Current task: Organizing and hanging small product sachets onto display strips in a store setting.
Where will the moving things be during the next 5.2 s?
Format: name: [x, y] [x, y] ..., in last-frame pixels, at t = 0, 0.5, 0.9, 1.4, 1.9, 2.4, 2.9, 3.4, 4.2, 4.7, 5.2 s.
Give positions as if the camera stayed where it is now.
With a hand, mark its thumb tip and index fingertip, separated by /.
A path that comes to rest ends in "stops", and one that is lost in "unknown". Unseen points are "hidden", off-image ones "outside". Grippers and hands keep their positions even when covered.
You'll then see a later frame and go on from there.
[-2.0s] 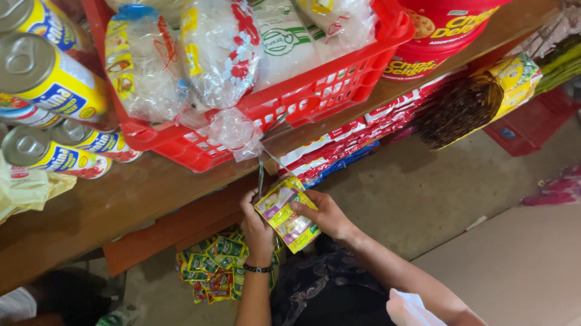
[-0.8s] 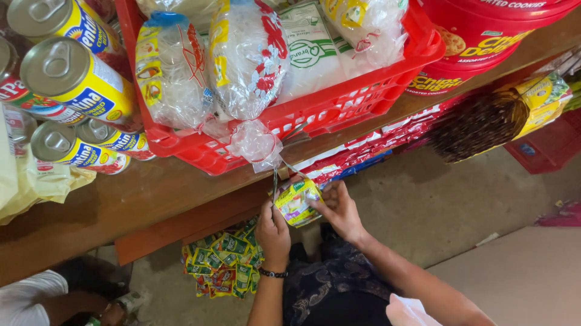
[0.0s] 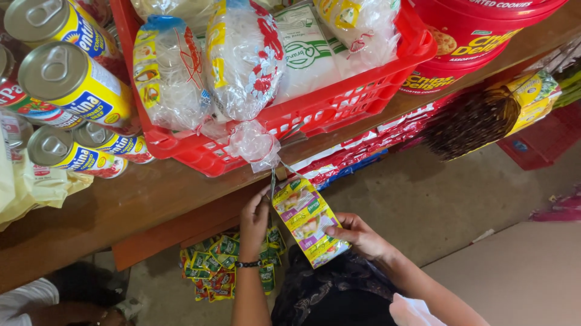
yellow Knorr sachet strip: [309, 222] [312, 217] [307, 227] [306, 224] [308, 209] [303, 206] [303, 219] [308, 218] [309, 209] [301, 214] [305, 215]
left hand: [265, 200]/[268, 186] [265, 201]/[269, 191] [274, 187]/[274, 192] [271, 190]/[269, 195] [274, 195]/[277, 202] [281, 196]/[280, 202] [284, 193]/[280, 199] [284, 198]/[279, 194] [263, 201]/[260, 204] [266, 200]/[267, 191] [270, 203]/[269, 195]
right hand: [328, 230]/[317, 226] [326, 209]/[313, 207] [317, 225]/[307, 234] [323, 245]/[311, 232] [314, 202]/[305, 191] [315, 207]/[316, 196] [321, 239]/[312, 228] [331, 234]/[319, 221] [321, 202]/[314, 196] [324, 241]/[312, 231] [320, 216]/[308, 208]

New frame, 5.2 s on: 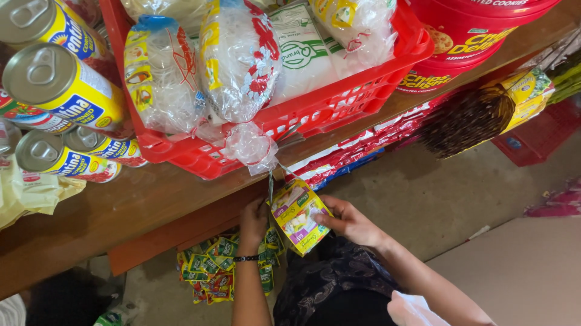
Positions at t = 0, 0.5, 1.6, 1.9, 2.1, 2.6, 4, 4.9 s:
yellow Knorr sachet strip: [300, 216] [302, 213] [300, 217] [303, 209] [301, 205] [293, 200] [291, 192] [292, 191]
left hand: [265, 204]/[264, 196] [268, 205]/[267, 205] [273, 209]/[273, 208] [272, 209]/[272, 209] [272, 208]/[272, 207] [270, 207]/[270, 203] [258, 199]/[259, 188] [266, 199]/[267, 195]
right hand: [315, 217]/[303, 208] [312, 209]/[302, 199] [317, 226]/[305, 216] [320, 211]/[312, 208] [319, 210]/[317, 208] [317, 218]/[316, 210] [302, 215]/[300, 210] [306, 215]/[310, 208]

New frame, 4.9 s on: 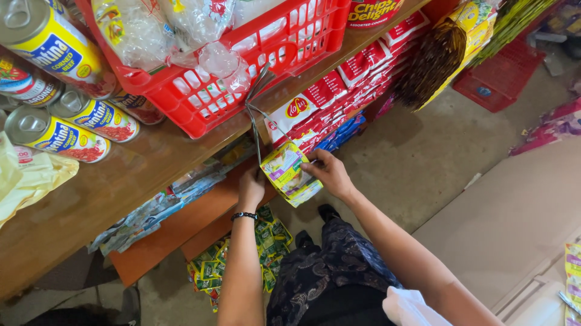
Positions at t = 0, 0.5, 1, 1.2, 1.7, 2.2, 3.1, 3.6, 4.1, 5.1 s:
yellow Knorr sachet strip: [290, 174] [281, 174] [275, 167] [276, 166] [278, 176] stops
yellow Knorr sachet strip: [573, 281] [573, 281] [573, 281] [573, 281] [573, 281] [573, 281] [573, 281] outside outside [532, 185]
left hand: [265, 170]/[265, 167] [243, 169]/[246, 150] [277, 154]/[258, 151] [279, 153]/[259, 149] [298, 206]/[304, 217] [385, 146]/[400, 142] unknown
right hand: [303, 167]/[306, 162] [296, 152]/[294, 134] [291, 154]/[290, 137] [293, 158]/[293, 138] [350, 197]/[351, 184] [411, 208]/[410, 184] outside outside outside [479, 193]/[483, 195]

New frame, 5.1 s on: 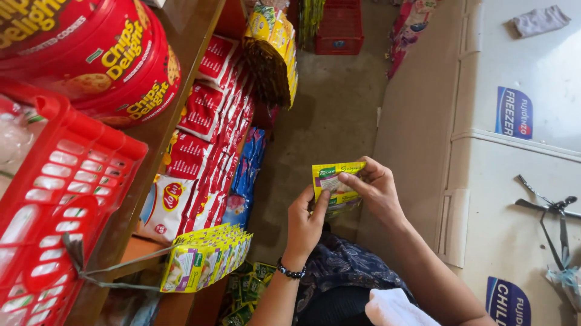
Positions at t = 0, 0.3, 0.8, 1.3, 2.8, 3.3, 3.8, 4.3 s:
yellow Knorr sachet strip: [338, 184] [329, 190] [273, 206] [235, 251] [220, 258] [210, 259] [216, 259] [223, 263]
left hand: [329, 192]/[330, 187] [319, 206]/[322, 196] [263, 218]/[265, 207] [213, 263]/[212, 254] [199, 276]/[178, 282] [199, 280]/[161, 279] [200, 278]/[172, 272] [199, 278]/[159, 275]
right hand: [344, 176]/[349, 175] [332, 184]/[333, 175] [298, 222]/[292, 200] [242, 260]/[231, 235] [210, 251]/[207, 243] [193, 249]/[192, 239] [198, 248]/[205, 233] [210, 248]/[213, 247]

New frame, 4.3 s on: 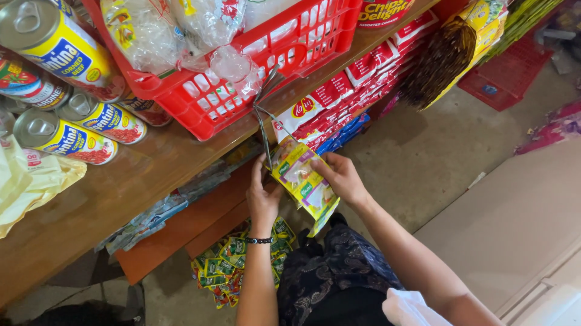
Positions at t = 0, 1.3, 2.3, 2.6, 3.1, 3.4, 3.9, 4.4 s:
yellow Knorr sachet strip: [305, 184] [301, 178] [297, 173] [295, 173] [296, 175] [294, 175] stops
right hand: [313, 164]/[310, 166] [309, 182]/[308, 178] [289, 154]/[295, 141] [285, 153]/[291, 146] [283, 152]/[292, 143] [280, 154]/[284, 141] [294, 161]/[297, 147] [290, 150]/[289, 142]

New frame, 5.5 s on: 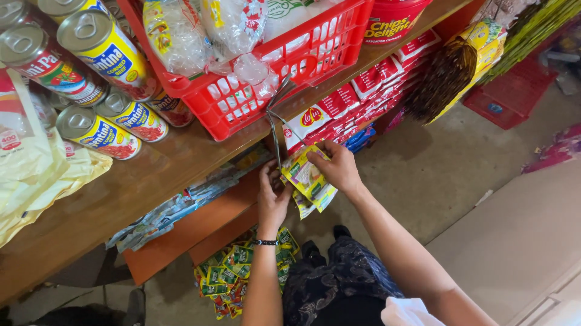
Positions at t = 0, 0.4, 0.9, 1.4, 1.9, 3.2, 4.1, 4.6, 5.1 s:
yellow Knorr sachet strip: [309, 177] [305, 183] [304, 180] [310, 187] [308, 182] [304, 180] [302, 182] [305, 186] [298, 183]
left hand: [292, 182]/[275, 161] [292, 183]/[276, 161] [290, 183]/[278, 162] [291, 183]/[278, 162] [290, 184]/[278, 164] [289, 183]/[279, 166] [288, 183]/[277, 164] [282, 181]/[275, 163] [280, 169]/[271, 161]
right hand: [310, 157]/[316, 152] [305, 158]/[311, 151] [311, 168]/[316, 154] [311, 167]/[311, 163] [304, 161]/[304, 158] [307, 161]/[312, 150] [305, 158]/[313, 143] [316, 184]/[319, 176] [310, 162]/[310, 159]

